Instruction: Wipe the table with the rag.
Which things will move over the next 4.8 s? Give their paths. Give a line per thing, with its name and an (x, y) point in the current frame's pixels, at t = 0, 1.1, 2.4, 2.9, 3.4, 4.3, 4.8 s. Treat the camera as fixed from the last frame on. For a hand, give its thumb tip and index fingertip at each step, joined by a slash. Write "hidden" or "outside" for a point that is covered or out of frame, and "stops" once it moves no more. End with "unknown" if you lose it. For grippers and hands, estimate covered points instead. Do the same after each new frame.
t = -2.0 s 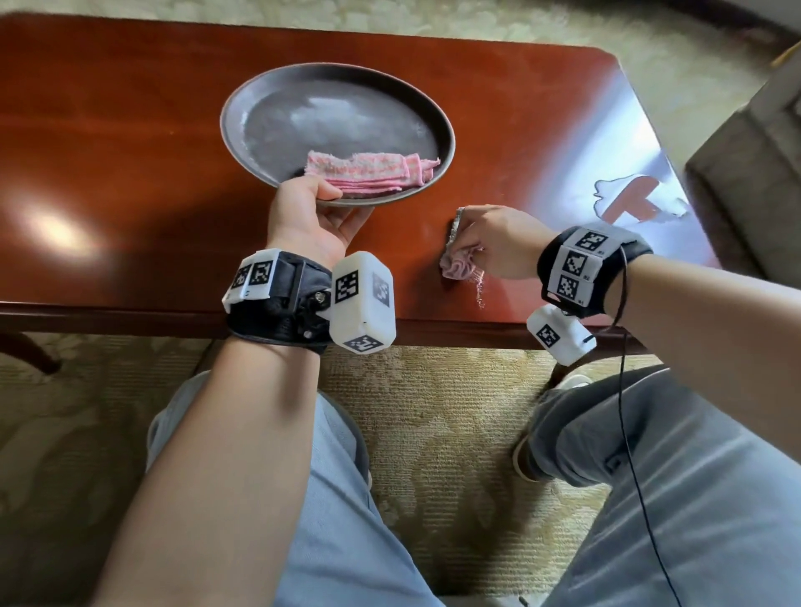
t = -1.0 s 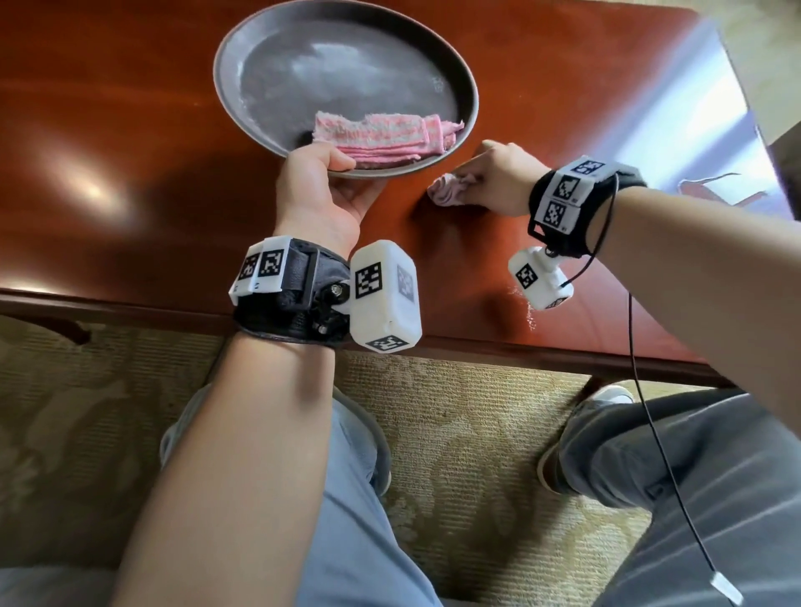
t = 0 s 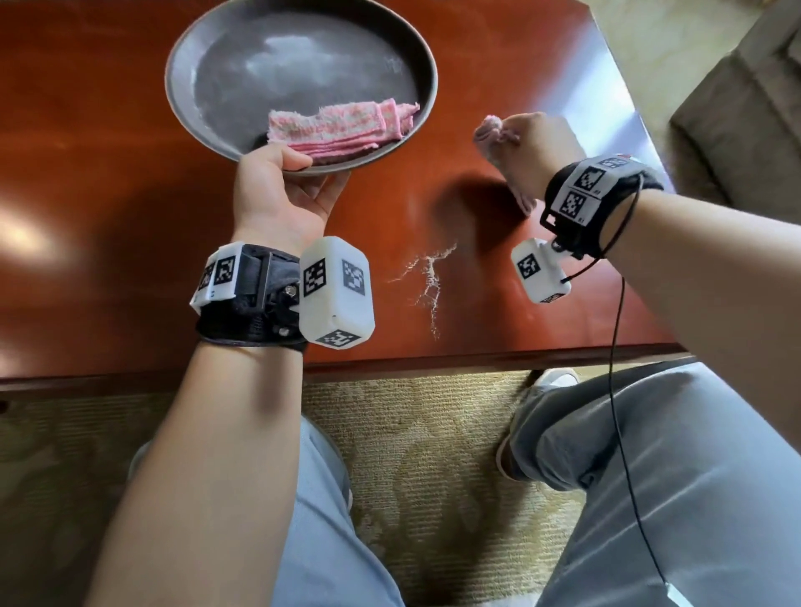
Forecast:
round gray basin: (302, 83) (290, 98) (263, 102) (227, 143) (231, 269) outside (433, 571)
pale pink crumpled rag: (498, 148) (426, 226) (353, 223) (375, 268) (416, 250) (562, 361) (535, 356)
folded pink striped rag: (342, 130) (334, 152) (297, 146) (280, 187) (292, 313) outside outside
left hand: (315, 176)/(315, 138) (298, 193)/(308, 155) (275, 193)/(273, 159) (251, 250)/(251, 212) (250, 402)/(244, 334) outside unknown
right hand: (495, 138)/(513, 160) (440, 236)/(425, 217) (373, 224)/(347, 224) (393, 266)/(375, 271) (446, 256)/(424, 255) (566, 345)/(562, 353) (510, 386)/(514, 343)

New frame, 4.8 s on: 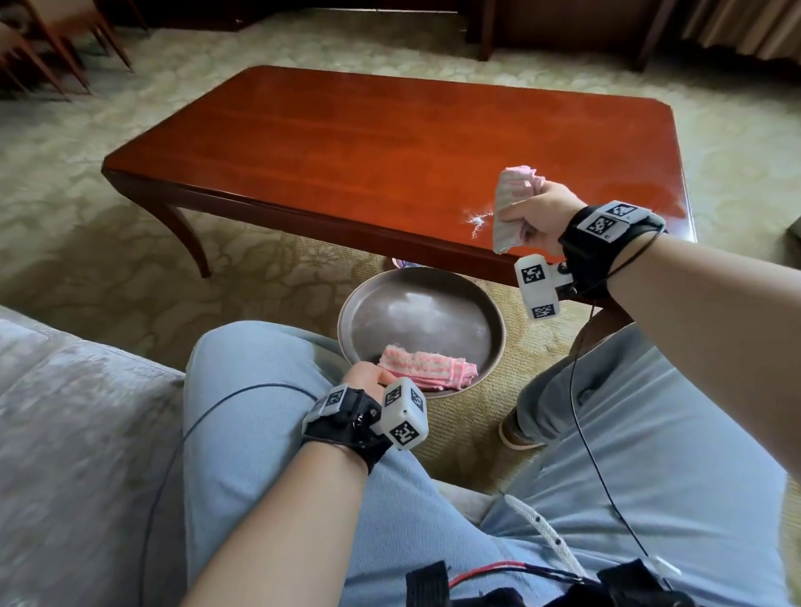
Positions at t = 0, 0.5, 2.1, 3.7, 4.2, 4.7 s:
round gray basin: (424, 310) (433, 314) (436, 300) (430, 291) (428, 289) (425, 295)
pale pink crumpled rag: (513, 205) (516, 211) (471, 209) (477, 196) (451, 214) (442, 242)
folded pink striped rag: (430, 349) (438, 352) (435, 336) (429, 325) stops
right hand: (496, 219)/(504, 197) (507, 222)/(511, 211) (483, 220)/(472, 219) (486, 203)/(477, 200) (462, 216)/(450, 212) (460, 240)/(444, 246)

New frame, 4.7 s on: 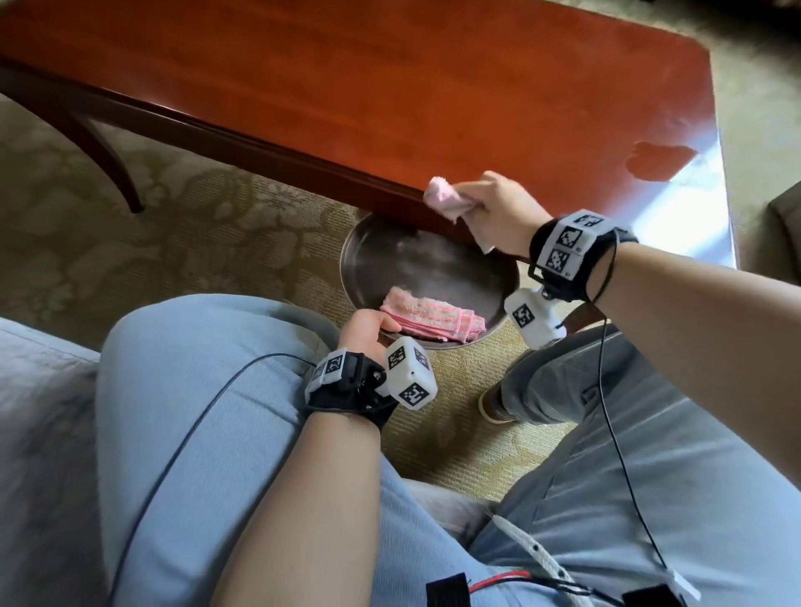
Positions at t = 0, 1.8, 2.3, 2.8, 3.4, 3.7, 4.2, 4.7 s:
round gray basin: (429, 275) hidden hidden (423, 275) (419, 269) stops
pale pink crumpled rag: (452, 204) (501, 228) (493, 225) (481, 224) (437, 208) (452, 216) (416, 200) (421, 208)
right hand: (475, 204)/(453, 209) (521, 234)/(495, 212) (517, 233)/(500, 211) (508, 238)/(492, 225) (466, 229)/(438, 207) (474, 210)/(446, 198) (439, 202)/(413, 191) (442, 215)/(435, 215)

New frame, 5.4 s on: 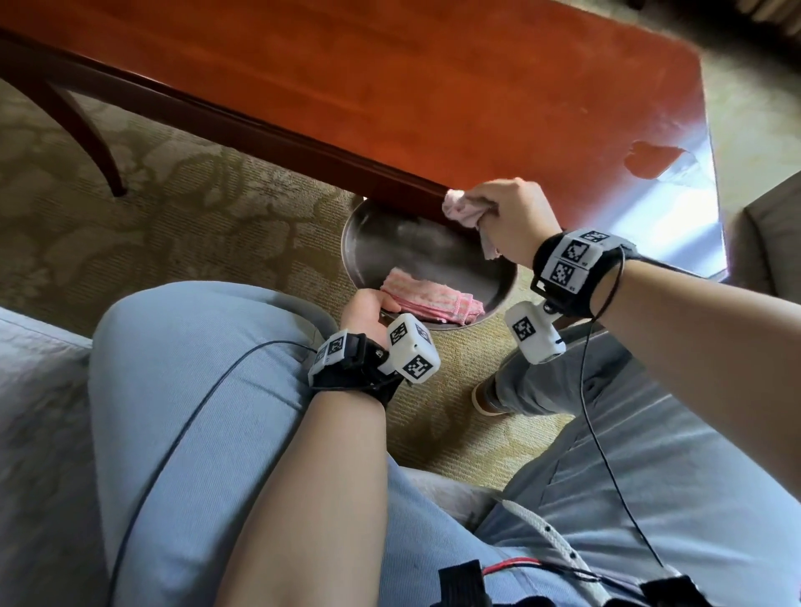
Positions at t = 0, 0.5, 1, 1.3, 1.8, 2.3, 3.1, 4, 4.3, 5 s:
round gray basin: (429, 255) (432, 259) (423, 254) (419, 250) (418, 247) (414, 244) (424, 250) (405, 231) (374, 216) (354, 209)
pale pink crumpled rag: (469, 213) (500, 214) (454, 201) (413, 186) (433, 161) (411, 196) (473, 209) (496, 155) (437, 125) (346, 125)
folded pink striped rag: (431, 298) (434, 299) (427, 295) (418, 290) (421, 290) (419, 285) (426, 290) (408, 275) (381, 258) (363, 247)
left hand: (396, 307)/(392, 303) (402, 311)/(395, 315) (397, 307)/(389, 307) (392, 302)/(389, 303) (393, 304)/(383, 304) (388, 302)/(389, 298) (392, 305)/(384, 306) (380, 288)/(380, 292) (351, 273)/(350, 270) (332, 266)/(329, 261)
right hand: (496, 208)/(463, 201) (526, 222)/(502, 208) (489, 214)/(467, 214) (450, 200)/(429, 199) (461, 162)/(428, 155) (430, 196)/(413, 205) (494, 213)/(467, 213) (507, 189)/(501, 159) (455, 161)/(431, 141) (356, 130)/(365, 122)

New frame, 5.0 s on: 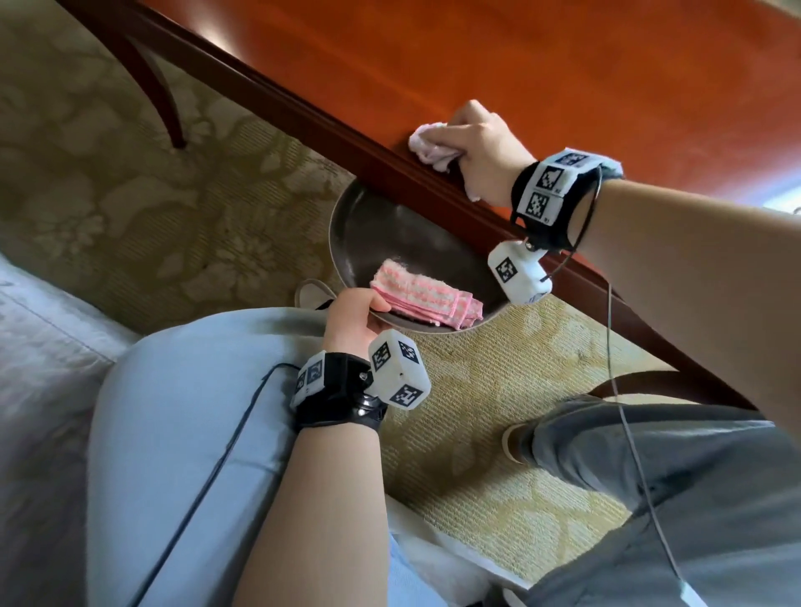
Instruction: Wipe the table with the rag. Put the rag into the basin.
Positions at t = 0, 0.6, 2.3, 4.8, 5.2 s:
round gray basin: (424, 249) (425, 257) (497, 326) (626, 301) (462, 106)
pale pink crumpled rag: (436, 148) (507, 141) (629, 265) outside outside
folded pink striped rag: (425, 295) (428, 309) (487, 376) (581, 372) (443, 183)
left hand: (386, 311)/(384, 304) (390, 323)/(380, 319) (442, 375)/(446, 385) (463, 354)/(481, 385) (381, 204)/(374, 206)
right hand: (446, 153)/(460, 149) (513, 185)/(496, 143) (649, 294)/(629, 275) outside (599, 5)/(575, 6)

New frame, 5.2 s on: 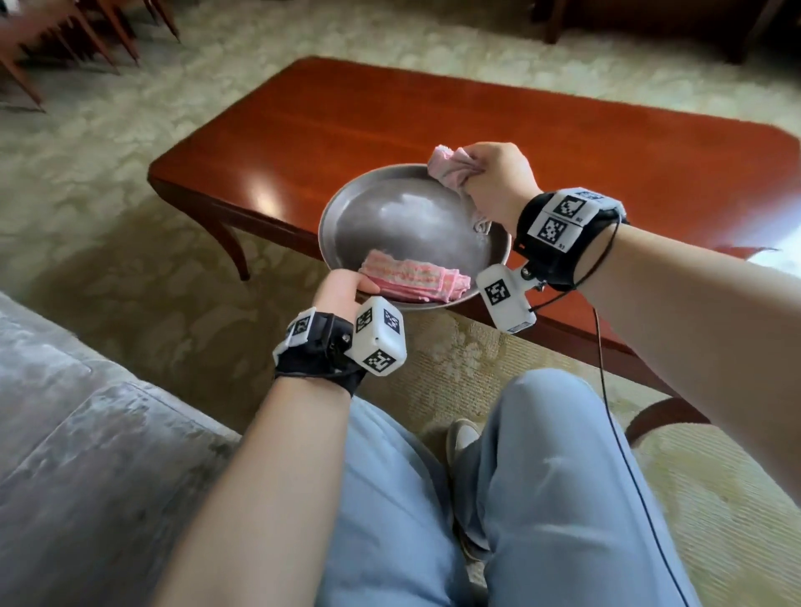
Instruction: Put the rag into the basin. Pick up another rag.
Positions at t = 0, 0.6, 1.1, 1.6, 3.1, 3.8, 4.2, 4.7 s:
round gray basin: (414, 235) (294, 142) outside outside (188, 124) (181, 118) stops
pale pink crumpled rag: (458, 175) (321, 102) outside outside (228, 127) (209, 110) (197, 121) (194, 118)
folded pink striped rag: (414, 278) (297, 186) (148, 18) (104, 2) (151, 137) (148, 135) (150, 142) (161, 157)
left hand: (377, 296)/(375, 298) (265, 191)/(266, 204) (94, 40)/(86, 18) (59, 8)/outside (128, 120)/(145, 139) (120, 131)/(142, 134) (125, 145)/(145, 145) (123, 144)/(145, 147)
right hand: (476, 175)/(460, 180) (326, 106)/(314, 103) outside outside (229, 124)/(230, 125) (202, 116)/(216, 106) (168, 150)/(173, 157) (164, 151)/(172, 160)

